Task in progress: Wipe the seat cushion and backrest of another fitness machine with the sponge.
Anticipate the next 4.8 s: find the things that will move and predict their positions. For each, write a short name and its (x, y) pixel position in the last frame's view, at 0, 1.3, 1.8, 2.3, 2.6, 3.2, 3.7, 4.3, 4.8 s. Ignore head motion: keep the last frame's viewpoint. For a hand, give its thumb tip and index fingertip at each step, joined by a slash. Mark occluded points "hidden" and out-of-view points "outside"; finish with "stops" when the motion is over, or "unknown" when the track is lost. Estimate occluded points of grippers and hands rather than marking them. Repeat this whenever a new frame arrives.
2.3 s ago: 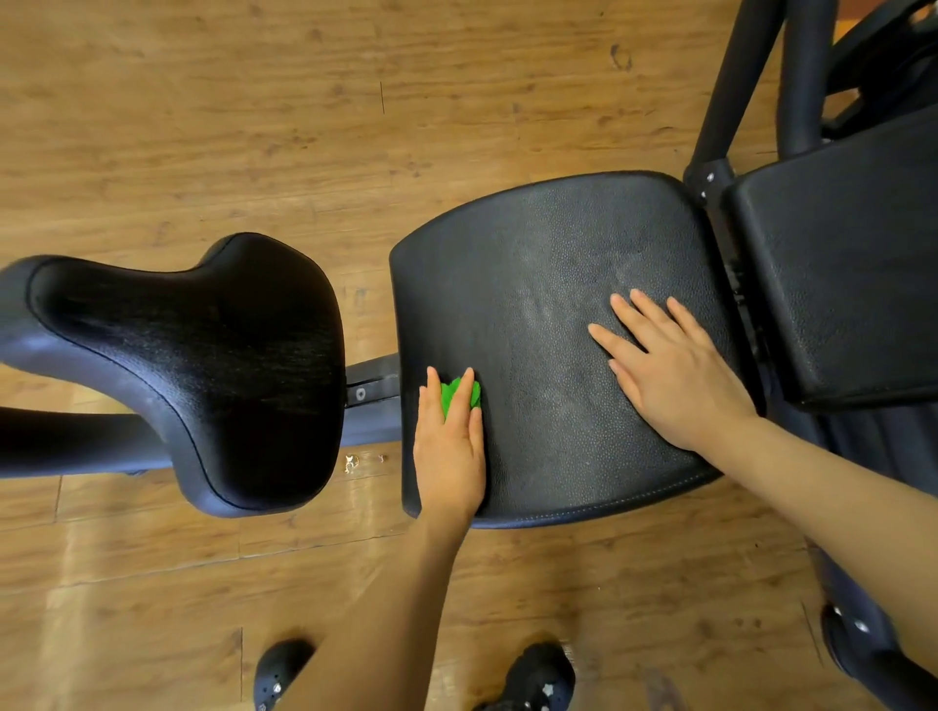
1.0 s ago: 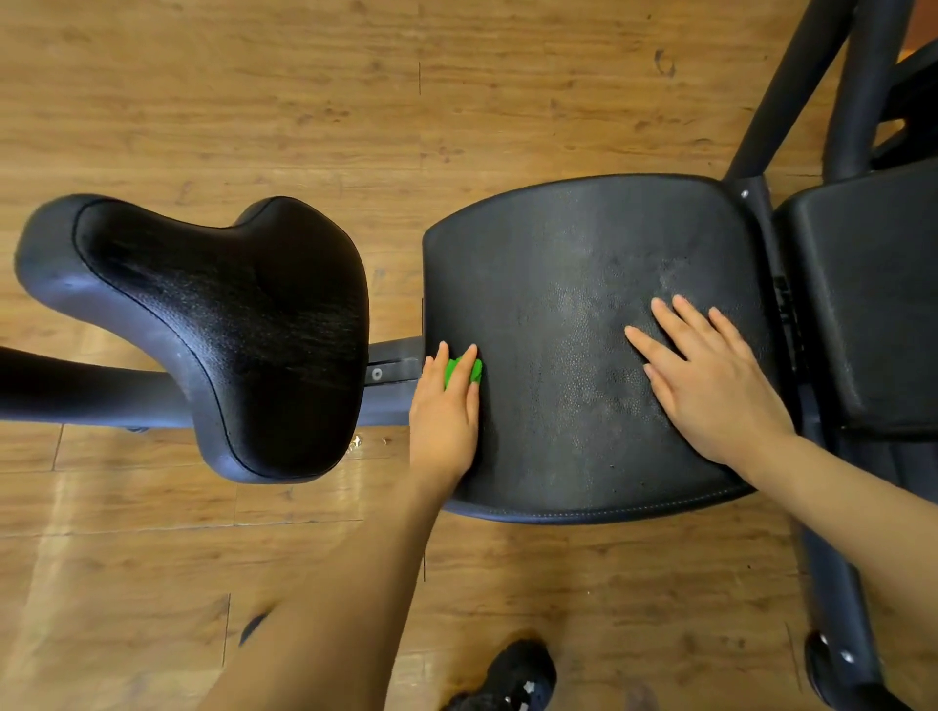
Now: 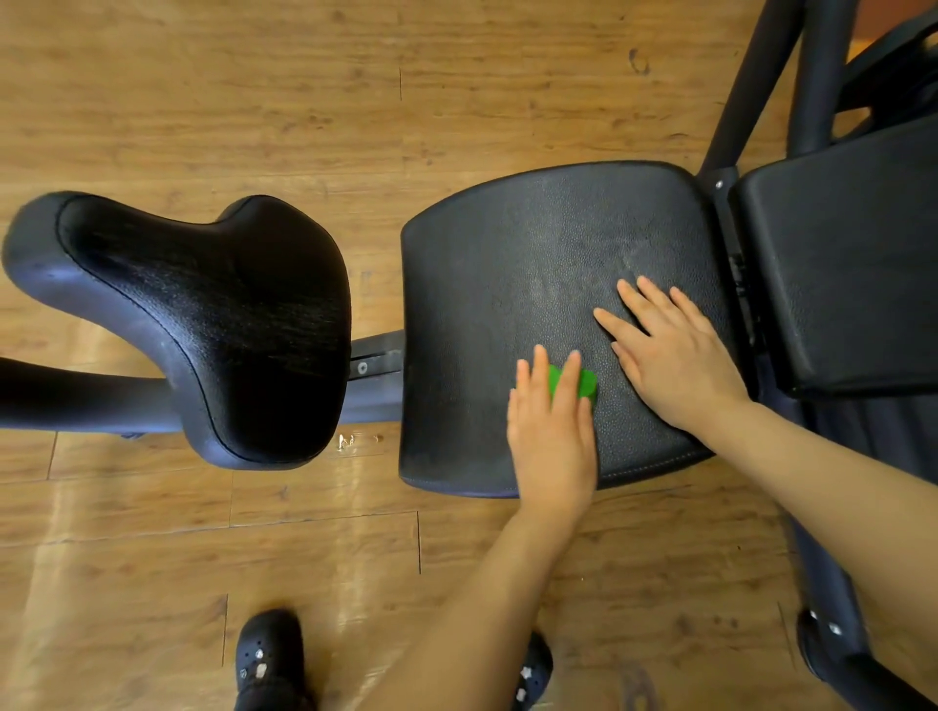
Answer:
green sponge: (572, 386) (535, 406) (488, 412) (504, 409) (522, 411) (442, 416) (508, 411) (405, 419) (350, 355)
left hand: (583, 396)/(575, 361) (546, 418)/(540, 392) (494, 425)/(493, 391) (514, 418)/(513, 388) (524, 427)/(528, 393) (448, 427)/(450, 395) (513, 426)/(517, 395) (410, 427)/(406, 399) (346, 375)/(356, 327)
right hand: (619, 340)/(605, 309) (625, 355)/(611, 320) (628, 358)/(611, 320) (589, 389)/(584, 356) (582, 392)/(574, 359) (565, 401)/(572, 362) (564, 402)/(570, 362) (566, 402)/(571, 363) (501, 396)/(519, 366)

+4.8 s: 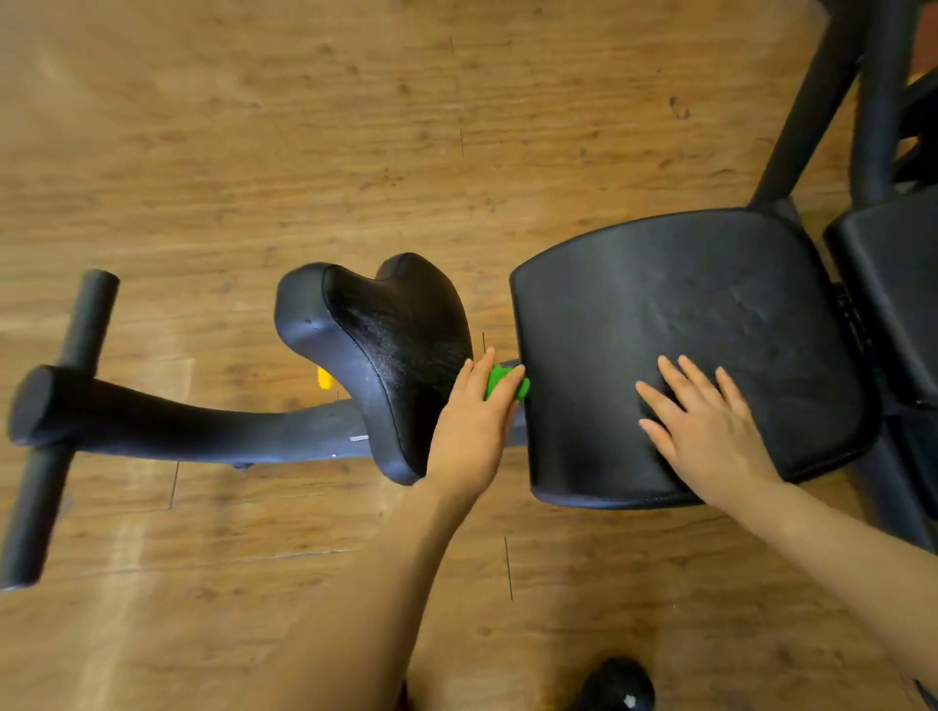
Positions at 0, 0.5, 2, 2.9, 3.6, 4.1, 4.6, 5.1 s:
green sponge: (507, 383) (405, 266) (392, 302) (370, 272) (380, 277) (396, 286) (414, 287) (429, 282)
left hand: (505, 399)/(510, 358) (386, 292)/(430, 252) (384, 309)/(396, 302) (372, 280)/(392, 271) (381, 269)/(367, 277) (402, 277)/(388, 287) (413, 293)/(426, 286) (420, 294)/(447, 292)
right hand: (644, 414)/(646, 388) (524, 374)/(537, 349) (533, 407)/(526, 378) stops

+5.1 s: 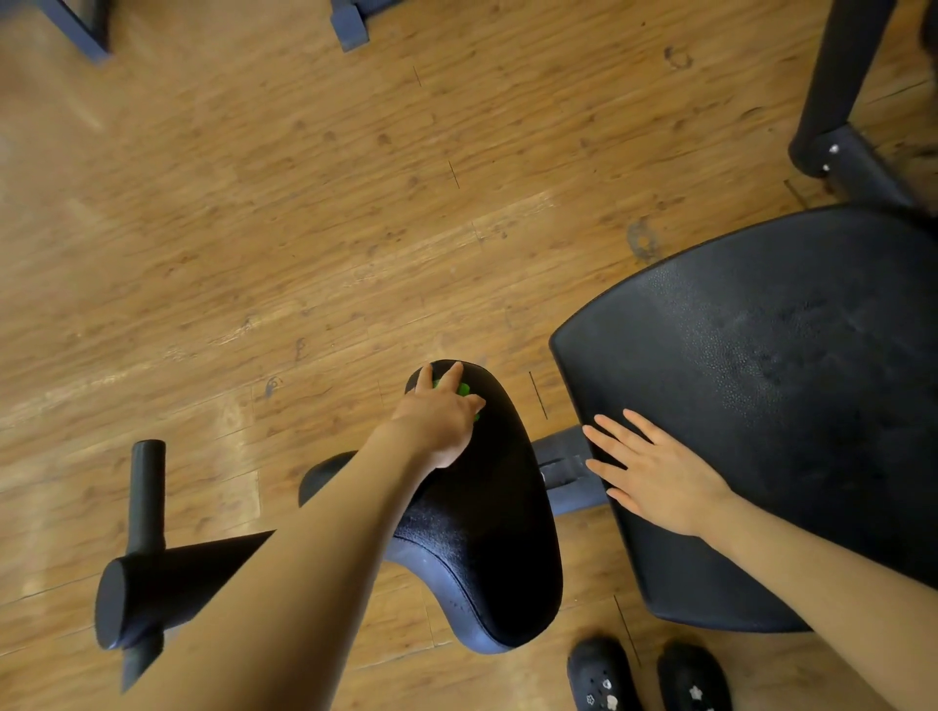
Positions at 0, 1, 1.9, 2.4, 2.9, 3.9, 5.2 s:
green sponge: (463, 391) (481, 385) (493, 389) (488, 398) (494, 403) (493, 432) (487, 437)
left hand: (458, 412)/(485, 393) (487, 403)/(498, 387) (493, 407)/(508, 397) (492, 411)/(505, 404) (495, 421)/(513, 413) (494, 445)/(516, 437) (489, 452)/(515, 435)

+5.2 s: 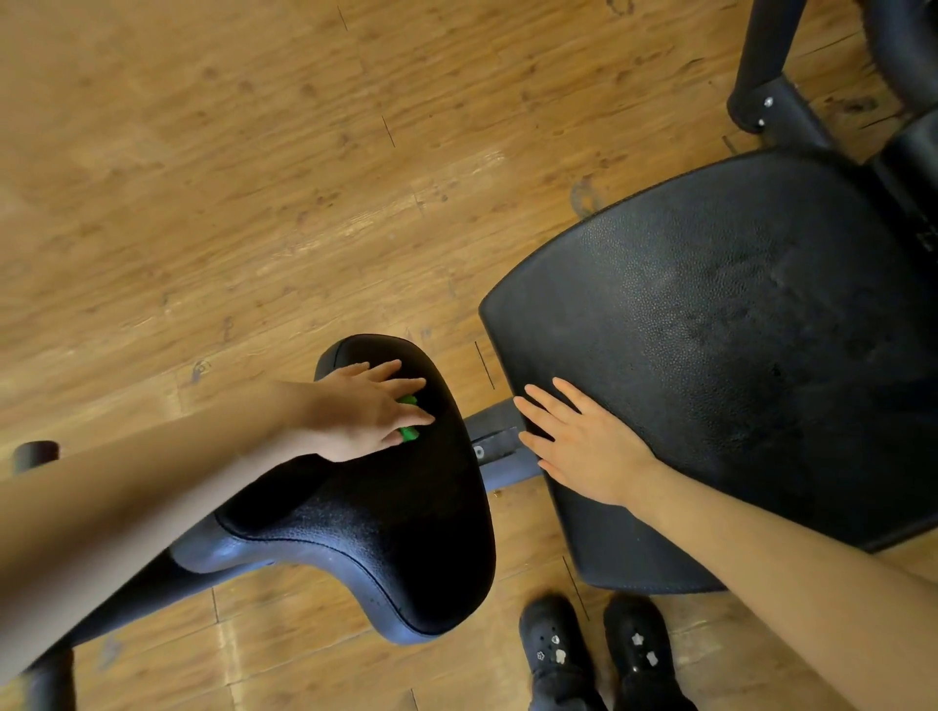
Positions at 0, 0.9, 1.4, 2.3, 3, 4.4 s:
green sponge: (407, 418) (390, 450) (437, 432) hidden (459, 446) (465, 475)
left hand: (408, 434)/(439, 413) (391, 466)/(427, 445) (440, 445)/(461, 426) (472, 437)/(482, 417) (462, 459)/(486, 430) (462, 501)/(487, 469)
right hand: (537, 457)/(525, 422) (537, 457)/(522, 421) (537, 456)/(522, 420) (537, 455)/(521, 421) (535, 455)/(514, 415) (566, 477)/(545, 441)

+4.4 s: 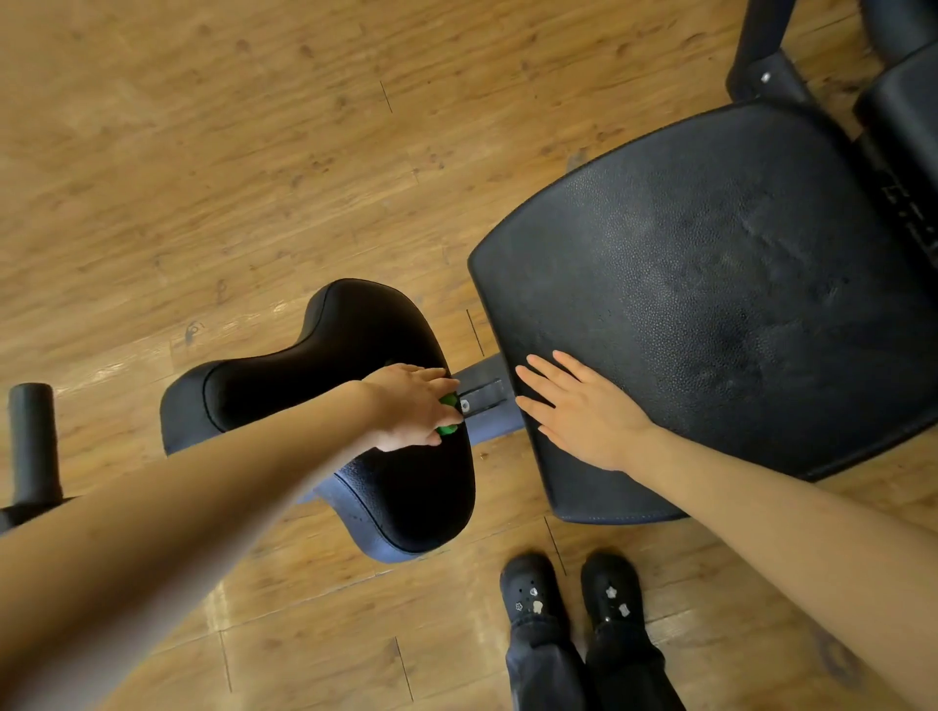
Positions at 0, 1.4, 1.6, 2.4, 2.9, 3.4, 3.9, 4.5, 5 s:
green sponge: (447, 413) (445, 439) (465, 433) (455, 453) (433, 481) (473, 458) (441, 492) (474, 489) (449, 503)
left hand: (444, 436)/(469, 410) (450, 458)/(469, 432) (469, 451)/(481, 426) (461, 472)/(480, 443) (430, 503)/(463, 475) (475, 483)/(493, 458) (439, 508)/(468, 485) (473, 503)/(487, 486) (446, 528)/(474, 509)

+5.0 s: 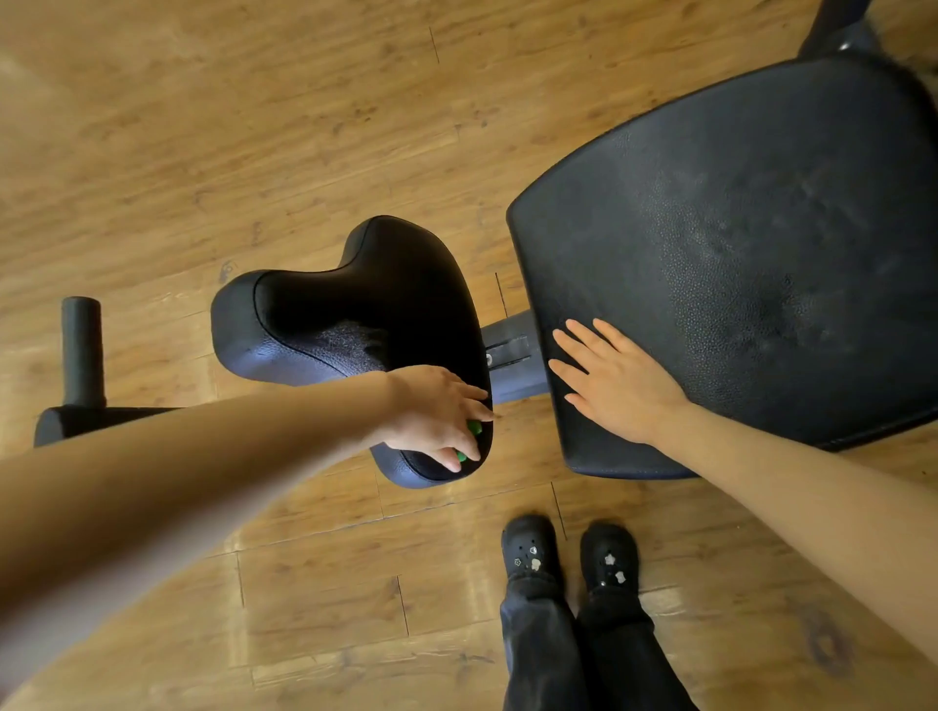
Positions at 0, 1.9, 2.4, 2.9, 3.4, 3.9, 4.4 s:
green sponge: (467, 440) (341, 338) (396, 364) (375, 366) (413, 391) (415, 361) (327, 296)
left hand: (463, 461)/(490, 450) (324, 396)/(389, 339) (382, 381)/(425, 362) (356, 387)/(417, 373) (396, 412)/(439, 390) (404, 385)/(420, 352) (339, 320)/(326, 282)
right hand: (572, 392)/(561, 355) (574, 397)/(564, 357) (575, 397)/(564, 357) (573, 397)/(563, 357) (576, 399)/(564, 357) (569, 393)/(568, 360) (574, 397)/(577, 371)

